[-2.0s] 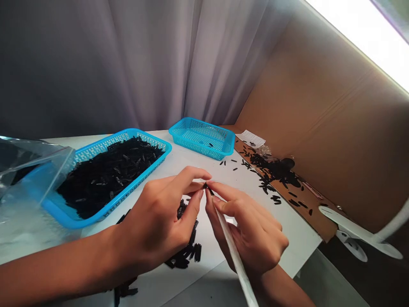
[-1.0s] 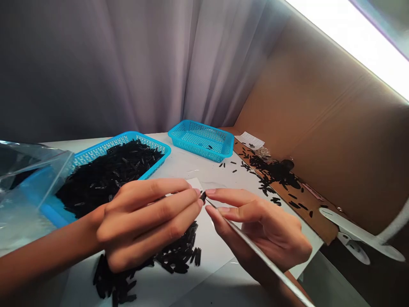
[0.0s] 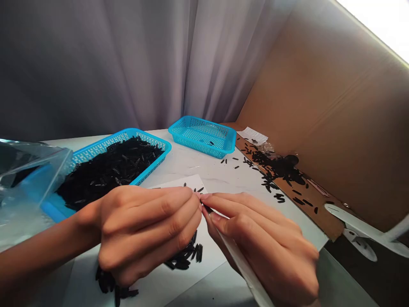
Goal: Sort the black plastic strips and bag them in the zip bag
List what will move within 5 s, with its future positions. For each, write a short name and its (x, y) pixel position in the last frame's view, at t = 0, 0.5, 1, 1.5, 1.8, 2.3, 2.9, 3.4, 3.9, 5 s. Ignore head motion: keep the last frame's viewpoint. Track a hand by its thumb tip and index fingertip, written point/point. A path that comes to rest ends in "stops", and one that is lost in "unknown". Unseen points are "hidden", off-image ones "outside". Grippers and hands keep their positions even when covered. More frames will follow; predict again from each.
white-handled craft knife: (240, 258) (254, 261) (260, 259) (263, 260) (244, 261) (293, 262) (303, 224) (286, 203) (290, 202) (284, 200)
black plastic strip: (201, 201) (207, 204) (205, 202) (205, 202) (203, 203) (205, 200) (206, 197) (211, 200) (209, 204) (207, 204)
left hand: (183, 227)/(197, 223) (187, 231)/(200, 221) (180, 231)/(201, 223) (189, 240)/(199, 224) (191, 241)/(199, 229) (187, 232)/(198, 218) (195, 213)/(201, 206) (192, 202)/(203, 202) (188, 204)/(204, 206) (188, 214)/(201, 215)
right hand: (213, 212)/(213, 237) (222, 202)/(226, 227) (217, 209)/(224, 234) (218, 214)/(225, 234) (216, 215)/(218, 240) (225, 200)/(237, 218) (210, 202)/(227, 208) (216, 196)/(232, 204) (212, 203)/(233, 206) (211, 204)/(233, 207)

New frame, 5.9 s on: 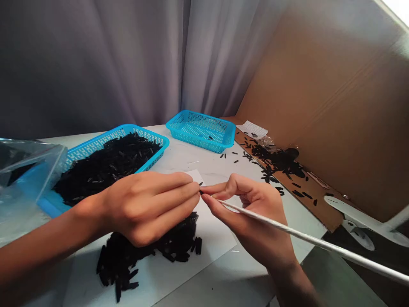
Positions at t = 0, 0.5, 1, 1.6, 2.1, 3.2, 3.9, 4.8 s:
white-handled craft knife: (307, 238) (253, 252) (235, 252) (238, 252) (276, 248) (283, 246) (243, 255) (246, 175)
black plastic strip: (201, 192) (202, 192) (202, 189) (201, 185) (207, 183) (207, 182) (197, 184) hidden
right hand: (204, 195)/(216, 207) (207, 200)/(215, 216) (211, 203)/(209, 218) (213, 204)/(210, 219) (218, 194)/(231, 212) (213, 195)/(225, 208) (199, 187)/(202, 199) (231, 170)/(228, 170)

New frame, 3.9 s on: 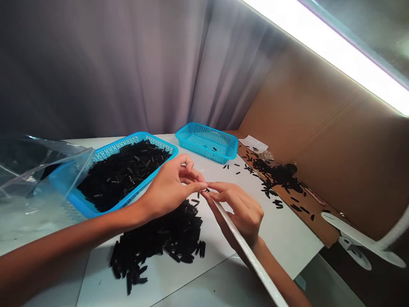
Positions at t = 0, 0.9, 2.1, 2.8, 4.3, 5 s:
white-handled craft knife: (246, 248) (248, 186) (232, 198) stops
handful of black plastic strips: hidden hidden hidden (175, 210) (187, 198) (193, 190)
right hand: (208, 192)/(211, 203) (233, 181)/(231, 180) (193, 190)/(190, 185) (172, 210)/(169, 200) (185, 176)/(179, 181) (182, 173)/(184, 184)

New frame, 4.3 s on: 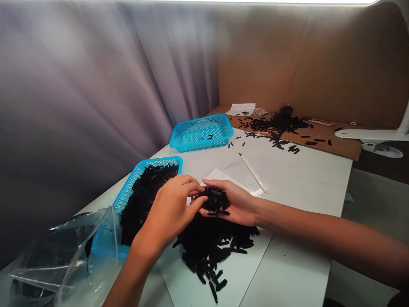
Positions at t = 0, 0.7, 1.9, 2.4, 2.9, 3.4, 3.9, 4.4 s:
handful of black plastic strips: (216, 200) (217, 191) (222, 188) (222, 187) (220, 188) (216, 195) (218, 194) (220, 188)
black plastic strip: hidden (199, 184) (201, 185) (200, 185) (186, 187) hidden hidden hidden
left hand: (203, 195)/(206, 193) (199, 185)/(199, 172) (197, 186)/(198, 186) (194, 183)/(195, 188) (178, 186)/(178, 191) (202, 200)/(205, 195) (195, 192)/(199, 193) (195, 186)/(196, 189)
right hand: (202, 182)/(199, 190) (198, 183)/(205, 191) (204, 184)/(205, 188) (203, 183)/(205, 192) (201, 185)/(202, 192) (198, 198)/(204, 209) (198, 196)/(199, 204) (200, 188)/(199, 195)

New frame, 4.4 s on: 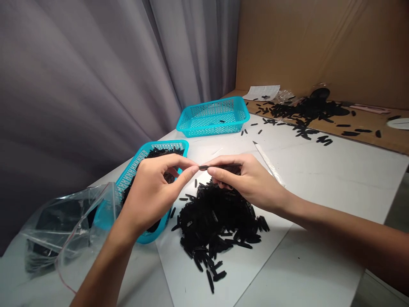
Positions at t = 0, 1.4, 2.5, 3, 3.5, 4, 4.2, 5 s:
handful of black plastic strips: (229, 172) (230, 178) (230, 175) (231, 173) (230, 171) (230, 172) (231, 176) (227, 181)
black plastic strip: (204, 168) (205, 171) (203, 167) (204, 168) (203, 166) (207, 168) (192, 159) hidden
left hand: (198, 168)/(199, 171) (200, 166)/(200, 178) (199, 168)/(200, 168) (198, 168)/(199, 170) (199, 168)/(196, 171) (204, 169)/(205, 168) (182, 161)/(184, 162) (201, 175)/(203, 179)
right hand: (205, 170)/(203, 178) (207, 167)/(210, 180) (205, 167)/(216, 180) (207, 166)/(212, 174) (207, 164)/(206, 167) (207, 166)/(214, 176) (208, 163)/(206, 173) (205, 165)/(203, 178)

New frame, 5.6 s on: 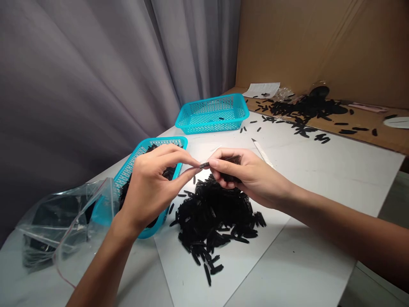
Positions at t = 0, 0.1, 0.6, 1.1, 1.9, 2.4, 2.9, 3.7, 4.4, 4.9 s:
handful of black plastic strips: (229, 170) (230, 170) (231, 168) (230, 171) (226, 182) (228, 171) (228, 170) (228, 171) (229, 173) (228, 181)
left hand: (200, 166)/(201, 166) (201, 166)/(201, 161) (198, 163)/(200, 164) (203, 166)/(202, 158) (228, 183)/(224, 176) (204, 160)/(204, 155) (203, 162)/(202, 158) (205, 164)/(203, 160) (177, 154)/(175, 145) (206, 169)/(207, 170)
right hand: (205, 161)/(215, 173) (206, 160)/(215, 173) (207, 158)/(212, 172) (207, 154)/(211, 172) (206, 156)/(212, 178) (206, 155)/(210, 169) (207, 158)/(210, 169) (208, 157)/(210, 171) (207, 158)/(197, 170) (205, 164)/(214, 185)

